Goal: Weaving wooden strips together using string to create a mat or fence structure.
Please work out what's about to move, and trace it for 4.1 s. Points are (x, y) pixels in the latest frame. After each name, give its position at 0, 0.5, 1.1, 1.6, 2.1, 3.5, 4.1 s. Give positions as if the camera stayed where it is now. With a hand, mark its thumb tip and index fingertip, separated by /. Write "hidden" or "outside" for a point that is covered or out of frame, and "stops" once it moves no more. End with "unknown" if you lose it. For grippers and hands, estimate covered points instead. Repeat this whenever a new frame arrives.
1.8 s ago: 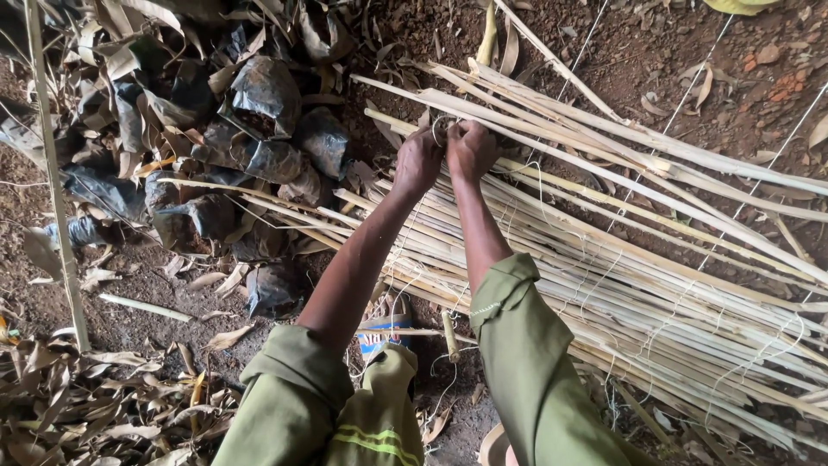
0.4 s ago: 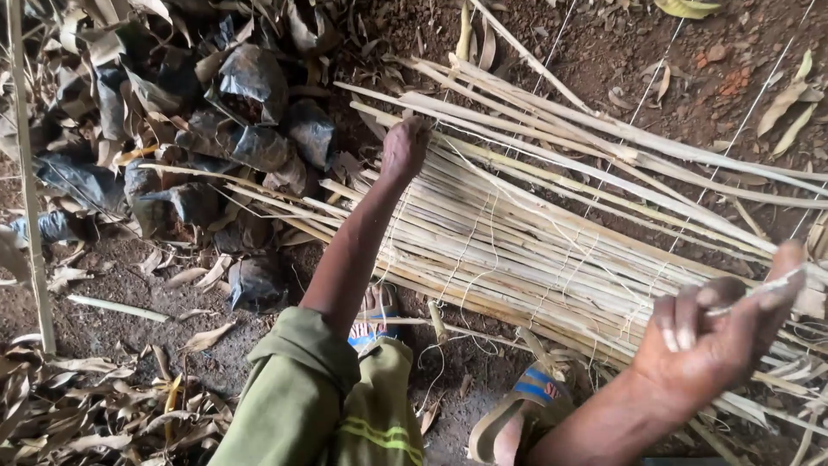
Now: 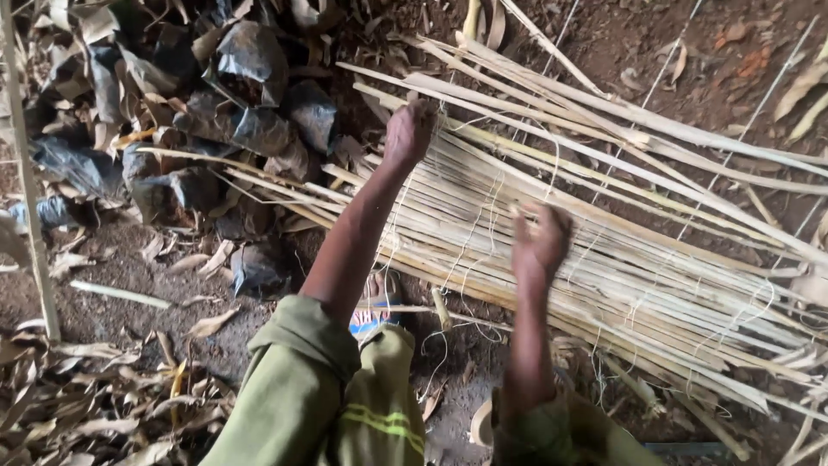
white weaving string: (554, 162) (541, 168) (439, 200) (498, 138) (478, 131) (437, 151) (441, 162)
right hand: (509, 221)/(521, 209) (417, 198)/(409, 193) (427, 182)/(425, 173) (410, 190)/(408, 194) (350, 314)/(354, 298) (444, 147)/(446, 139) (445, 187)/(437, 175)

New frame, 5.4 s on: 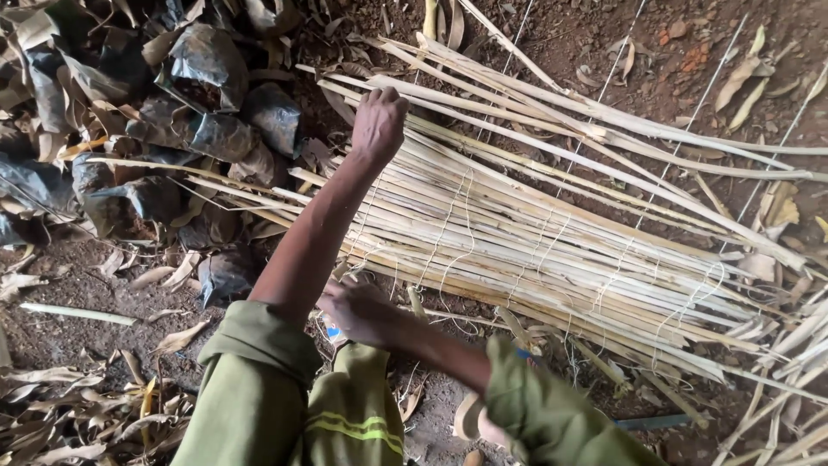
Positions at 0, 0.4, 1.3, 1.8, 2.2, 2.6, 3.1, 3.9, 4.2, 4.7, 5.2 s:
white weaving string: (352, 246) (274, 262) stops
white weaving string: (470, 227) (454, 208) (460, 182) (489, 224) (490, 219) (473, 248) (463, 236) (458, 233) stops
long yellowish wooden strip: (533, 162) (522, 155) (512, 157) (546, 165) (551, 172) (546, 171) (541, 165) (537, 163) stops
left hand: (408, 111)/(410, 113) (441, 145)/(444, 146) (450, 153)/(448, 158) (458, 156)/(454, 156) (460, 165)/(458, 162) (457, 152)/(453, 157) (453, 151)/(457, 156) (453, 145)/(457, 155) (449, 144)/(453, 151) stops
right hand: (326, 300)/(326, 287) (490, 201)/(485, 205) (471, 186)/(467, 179) (480, 159)/(474, 156) (483, 138)/(479, 135) (491, 157)/(484, 152) (473, 154)/(477, 155) (467, 154)/(461, 160) (467, 154)/(460, 158) (468, 152)/(463, 153) (465, 158)/(459, 154)

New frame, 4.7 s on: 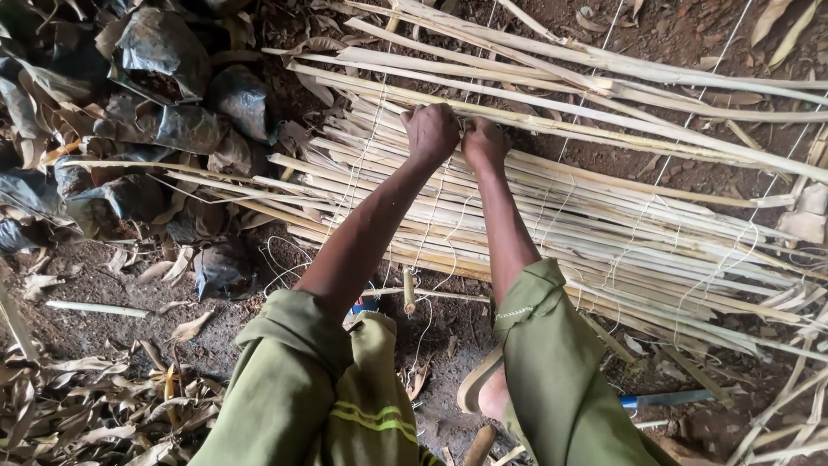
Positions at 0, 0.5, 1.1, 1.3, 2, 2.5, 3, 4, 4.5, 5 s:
white weaving string: (462, 214) (458, 212) (459, 210) (458, 210) (457, 205) (459, 197) (456, 189) (442, 198) (403, 191) (427, 274)
right hand: (470, 127)/(466, 129) (466, 134)/(460, 131) (470, 134)/(460, 130) (467, 135)/(459, 131) (471, 146)/(480, 131) (458, 129)/(467, 123) (463, 134)/(466, 130) (393, 265)/(411, 199) (311, 356)/(346, 252) (322, 430)/(427, 313)

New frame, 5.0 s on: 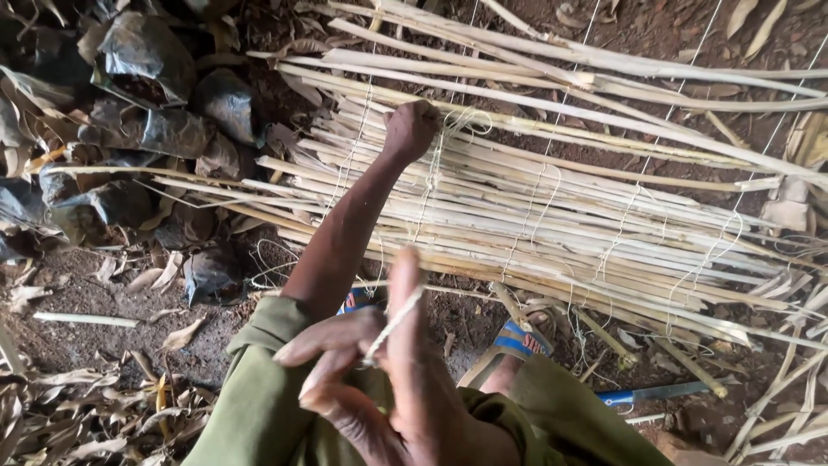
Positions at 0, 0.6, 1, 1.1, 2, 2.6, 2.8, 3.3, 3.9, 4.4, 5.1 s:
white weaving string: (420, 259) (453, 138) (461, 122) (460, 115) (443, 128) (441, 138) (444, 142) (447, 147) (469, 151) (440, 141) (436, 224)
right hand: (318, 393)/(415, 269) (433, 291)/(438, 292) (489, 142)/(491, 138) (476, 128)/(480, 128) (448, 115)/(453, 122) (453, 120)/(445, 126) (454, 119)/(444, 123) (453, 119)/(445, 118) (493, 129)/(499, 124) (441, 133)/(445, 117) (439, 269)/(437, 274)

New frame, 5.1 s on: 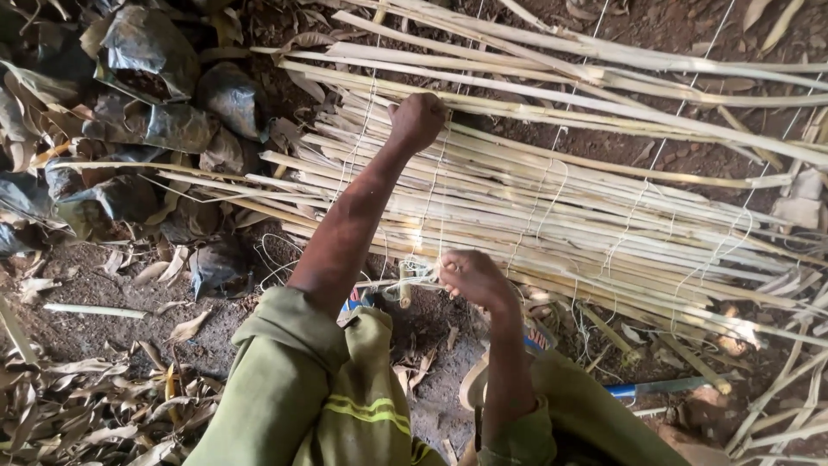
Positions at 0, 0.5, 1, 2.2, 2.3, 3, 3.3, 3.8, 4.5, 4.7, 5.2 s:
white weaving string: (442, 220) (451, 208) (450, 134) (443, 159) (443, 160) (458, 162) (458, 161) (469, 109) (456, 98) (458, 101) (460, 106)
left hand: (439, 115)/(444, 114) (436, 112)/(441, 125) (440, 111)/(440, 129) (445, 106)/(442, 124) (445, 107)/(442, 122) (450, 103)/(446, 112) (448, 105)/(444, 114) (461, 112)/(451, 115) (448, 104)/(450, 124) stops
right hand: (445, 266)/(443, 271) (415, 284)/(415, 272) (446, 136)/(461, 141) (452, 190)/(443, 179) (452, 190)/(443, 178) (462, 185)/(462, 182) (466, 184)/(462, 177) (482, 123)/(477, 115) (459, 105)/(461, 102) (466, 113)/(463, 107) (470, 112)/(468, 107)

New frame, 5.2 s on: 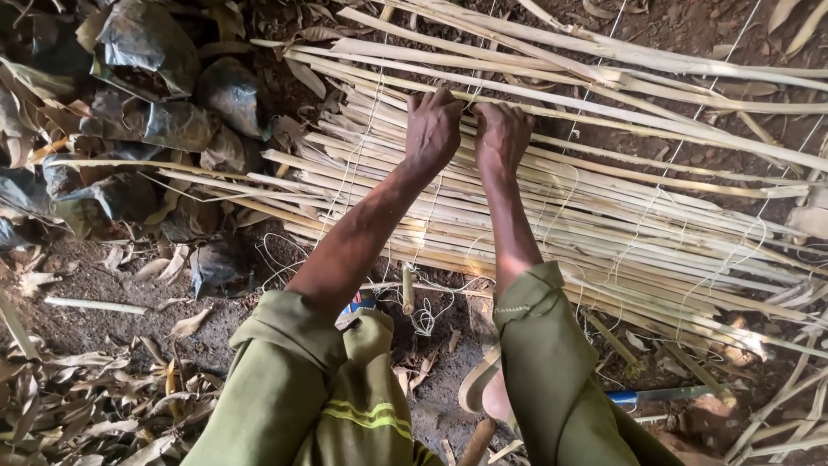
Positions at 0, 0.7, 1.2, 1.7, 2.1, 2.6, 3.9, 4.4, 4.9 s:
white weaving string: (470, 107) (468, 116) (462, 114) (464, 110) (466, 104) (462, 110) (460, 124) (472, 183) (462, 193)
left hand: (461, 111)/(462, 118) (466, 108)/(465, 109) (457, 106)/(459, 111) (451, 107)/(455, 110) (451, 109)/(457, 110) (460, 99)/(458, 116) (455, 102)/(452, 118) (462, 106)/(452, 123) (450, 109)/(447, 126)
right hand: (480, 113)/(478, 109) (466, 111)/(471, 111) (466, 108)/(465, 107) (473, 115)/(466, 107) (474, 108)/(473, 104) (470, 100)/(464, 117) (463, 122)/(472, 111) (472, 125)/(477, 124) (469, 242)/(465, 245)

